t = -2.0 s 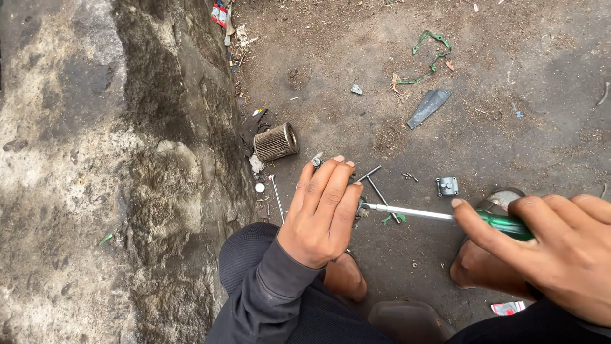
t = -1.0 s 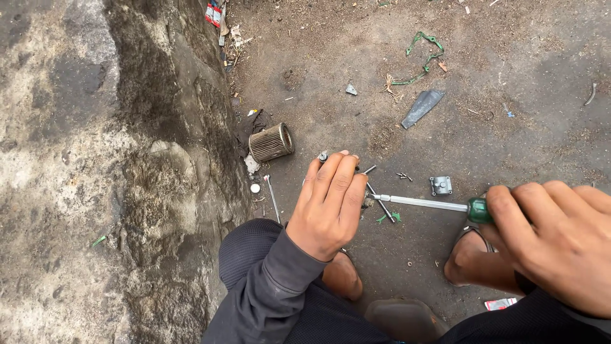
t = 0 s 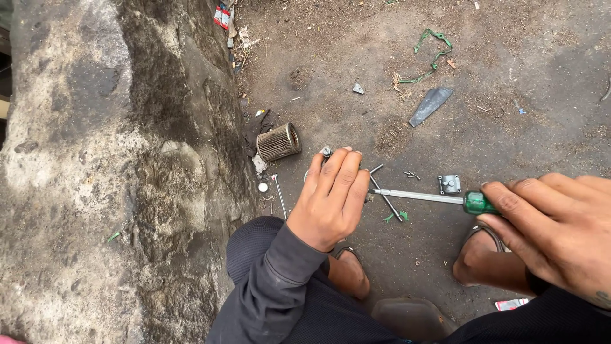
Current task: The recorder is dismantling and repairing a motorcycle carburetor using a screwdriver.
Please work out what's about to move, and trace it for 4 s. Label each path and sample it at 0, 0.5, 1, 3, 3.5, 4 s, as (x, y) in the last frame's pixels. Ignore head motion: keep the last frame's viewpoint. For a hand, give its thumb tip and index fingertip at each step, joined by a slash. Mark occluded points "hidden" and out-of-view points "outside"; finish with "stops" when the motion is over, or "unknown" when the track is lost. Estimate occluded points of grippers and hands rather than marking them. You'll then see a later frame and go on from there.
grey metal carburetor: (342, 178) (345, 178) (351, 181) (371, 174) (355, 179) (352, 183)
green-handled screwdriver: (466, 201) (473, 202) (479, 202) hidden (485, 208) (485, 198)
left hand: (362, 185)/(364, 167) (365, 187)/(369, 168) (371, 189)/(376, 172) (394, 180)/(396, 162) (372, 187)/(371, 170) (370, 193)/(373, 172)
right hand: (488, 225)/(484, 189) (484, 238)/(493, 195) (470, 243)/(493, 187) unknown

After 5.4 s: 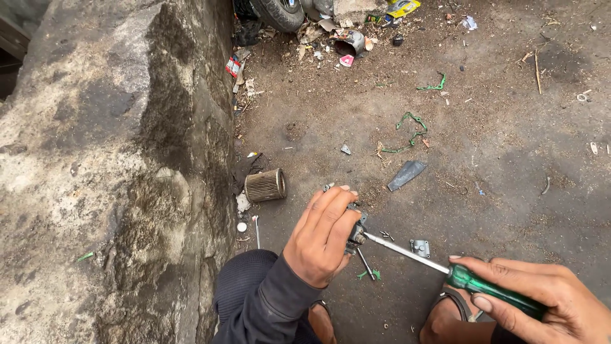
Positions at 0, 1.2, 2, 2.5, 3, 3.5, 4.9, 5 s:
grey metal carburetor: (345, 220) (333, 219) (347, 212) (330, 212) (327, 207) (326, 205) (328, 210) (327, 212)
green-handled screwdriver: (453, 272) (437, 268) (451, 253) (434, 264) (438, 260) (436, 258) (437, 264) (436, 266)
left hand: (345, 242)/(356, 212) (350, 231)/(355, 216) (363, 224)/(366, 211) (349, 223)/(351, 209) (341, 219)/(347, 205) (340, 215)/(346, 201) (346, 220)/(349, 205) (346, 221)/(350, 207)
right hand: (481, 303)/(458, 261) (480, 315)/(452, 258) (470, 277)/(468, 256) (463, 296)/(452, 269) (466, 293)/(453, 266) (460, 291)/(449, 265) (463, 294)/(452, 272) (460, 299)/(451, 278)

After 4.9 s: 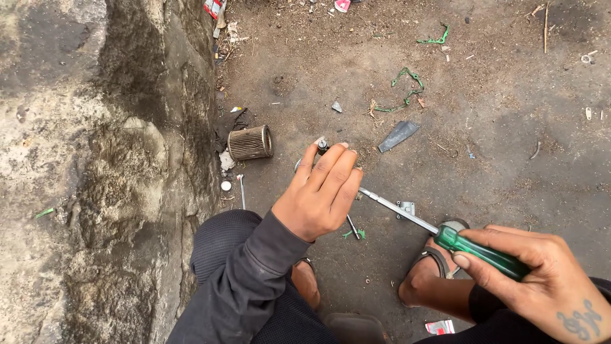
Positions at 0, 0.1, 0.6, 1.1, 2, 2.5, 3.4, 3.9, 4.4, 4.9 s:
grey metal carburetor: (331, 172) (330, 174) (330, 178) (339, 186) (335, 174) (332, 174) (332, 176) (335, 177) stops
green-handled screwdriver: (440, 233) (437, 235) (441, 234) (443, 250) (449, 239) (443, 242) (442, 236) (442, 236) (448, 233) (448, 233)
left hand: (350, 183)/(356, 167) (350, 184)/(356, 169) (347, 189)/(354, 173) (357, 198)/(363, 181) (351, 186)/(360, 168) (355, 182)/(359, 168) (350, 188)/(359, 172) stops
right hand: (466, 263)/(455, 242) (460, 268)/(452, 247) (490, 261)/(467, 231) (479, 284)/(458, 247) (489, 273)/(480, 244) (485, 272)/(462, 247) (466, 267)/(473, 233) (466, 270)/(472, 230) (493, 268)/(479, 245) (460, 258)/(478, 222)

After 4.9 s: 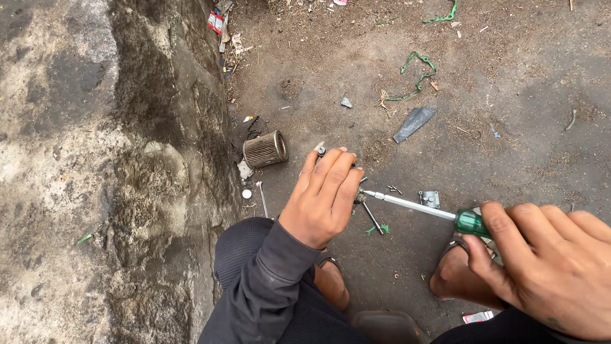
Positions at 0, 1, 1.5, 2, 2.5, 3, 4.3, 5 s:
grey metal carburetor: (335, 177) (333, 174) (334, 175) (337, 177) (338, 179) (344, 180) (331, 165) (324, 168)
green-handled screwdriver: (457, 219) (452, 223) (452, 219) (458, 218) (459, 226) (461, 226) (439, 159) (439, 159)
left hand: (353, 185)/(358, 167) (348, 180)/(355, 159) (350, 180)/(357, 159) (354, 177)/(357, 164) (351, 178)/(358, 166) (359, 182)/(364, 165) (365, 178)/(360, 169) (349, 188)/(346, 190)
right hand: (473, 244)/(487, 204) (483, 261)/(478, 224) (471, 251)/(476, 202) (486, 243)/(467, 216) (471, 254)/(457, 211) (476, 252)/(465, 208) (376, 192)/(365, 175) (383, 213)/(372, 211)

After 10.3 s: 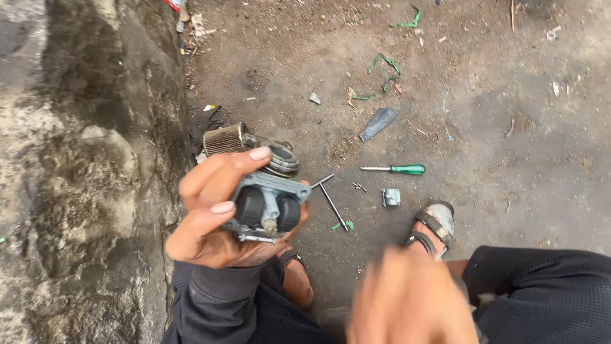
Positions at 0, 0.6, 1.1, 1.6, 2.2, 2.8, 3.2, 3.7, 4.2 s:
grey metal carburetor: (267, 199) (270, 178) (271, 183) (301, 236) (354, 237) (311, 217) (309, 221) (296, 222) (302, 220)
small brass carburetor jet: hidden (359, 192) (362, 205) (362, 205) (362, 205) (362, 205) hidden hidden hidden
left hand: (312, 191)/(228, 204) (308, 189)/(242, 178) (308, 183)/(246, 175) (321, 229)/(282, 234) (363, 227)/(342, 244) (330, 221)/(304, 213) (327, 218)/(295, 223) (327, 227)/(281, 217) (325, 227)/(291, 211)
right hand: (385, 247)/(376, 240) (360, 195)/(360, 194) (389, 99)/(388, 103) unknown

